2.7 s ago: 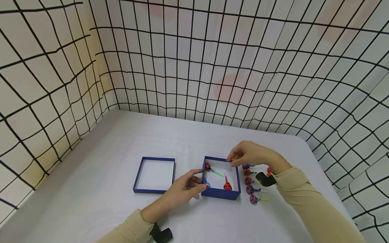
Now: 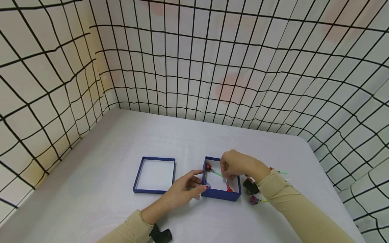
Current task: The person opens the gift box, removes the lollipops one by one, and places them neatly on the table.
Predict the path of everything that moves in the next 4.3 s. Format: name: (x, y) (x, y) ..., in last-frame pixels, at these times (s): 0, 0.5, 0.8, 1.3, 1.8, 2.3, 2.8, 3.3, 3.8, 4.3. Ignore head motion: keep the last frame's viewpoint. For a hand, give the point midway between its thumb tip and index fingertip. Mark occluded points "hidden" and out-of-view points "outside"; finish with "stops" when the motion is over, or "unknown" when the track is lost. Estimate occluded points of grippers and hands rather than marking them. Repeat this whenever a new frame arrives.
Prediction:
red lollipop with white stick: (229, 188) (230, 188) (229, 184) (227, 179) (233, 173) (248, 172) (260, 175) (274, 183) (275, 185) (277, 185)
right hand: (226, 176) (229, 173) (232, 170) (239, 171) (250, 167) (266, 167) (280, 173) (293, 182) (296, 186) (297, 188)

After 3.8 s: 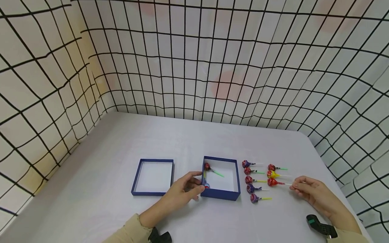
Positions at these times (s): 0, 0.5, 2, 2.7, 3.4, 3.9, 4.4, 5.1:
right hand: (296, 182) (297, 184) (293, 183) (295, 183) (291, 173) (271, 163) (251, 159) (229, 162)

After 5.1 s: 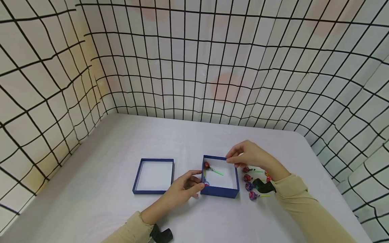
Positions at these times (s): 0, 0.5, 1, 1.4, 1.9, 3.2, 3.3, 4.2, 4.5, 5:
dark red lollipop with green stick: (209, 167) (209, 167) (209, 167) (209, 167) (209, 168) (209, 172) (209, 172) (221, 161) (230, 160) (247, 164)
right hand: (229, 160) (221, 163) (218, 169) (218, 173) (218, 176) (221, 177) (222, 175) (234, 167) (244, 166) (262, 169)

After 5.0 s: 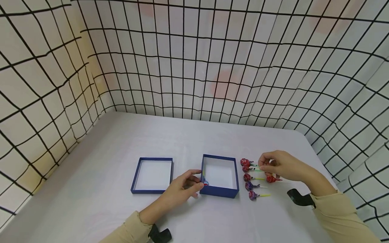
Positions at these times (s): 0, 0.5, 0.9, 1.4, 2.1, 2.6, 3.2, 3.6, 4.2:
dark red lollipop with green stick: (247, 163) (264, 175) (273, 181) (275, 189) (276, 189) (275, 188) (275, 188) (275, 188) hidden
right hand: (262, 169) (278, 179) (286, 186) (288, 191) (288, 189) (288, 189) (284, 179) (251, 165) (215, 170)

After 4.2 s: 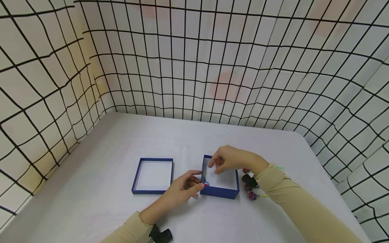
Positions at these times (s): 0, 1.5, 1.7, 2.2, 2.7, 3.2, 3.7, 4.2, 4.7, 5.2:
light blue lollipop with yellow stick: (205, 182) (209, 183) (208, 182) (209, 182) (210, 182) (212, 184) (208, 180) (207, 178) (208, 174) (214, 165)
right hand: (215, 171) (215, 178) (217, 176) (216, 174) (216, 176) (219, 180) (222, 179) (223, 177) (223, 171) (231, 167)

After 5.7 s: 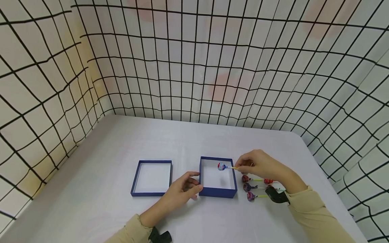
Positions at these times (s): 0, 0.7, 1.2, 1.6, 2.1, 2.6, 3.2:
light blue lollipop with yellow stick: (223, 167) (237, 170) (248, 174) (255, 179) (265, 185) (274, 195) (277, 200)
right hand: (239, 169) (252, 173) (264, 177) (270, 181) (281, 189) (290, 196) (290, 199)

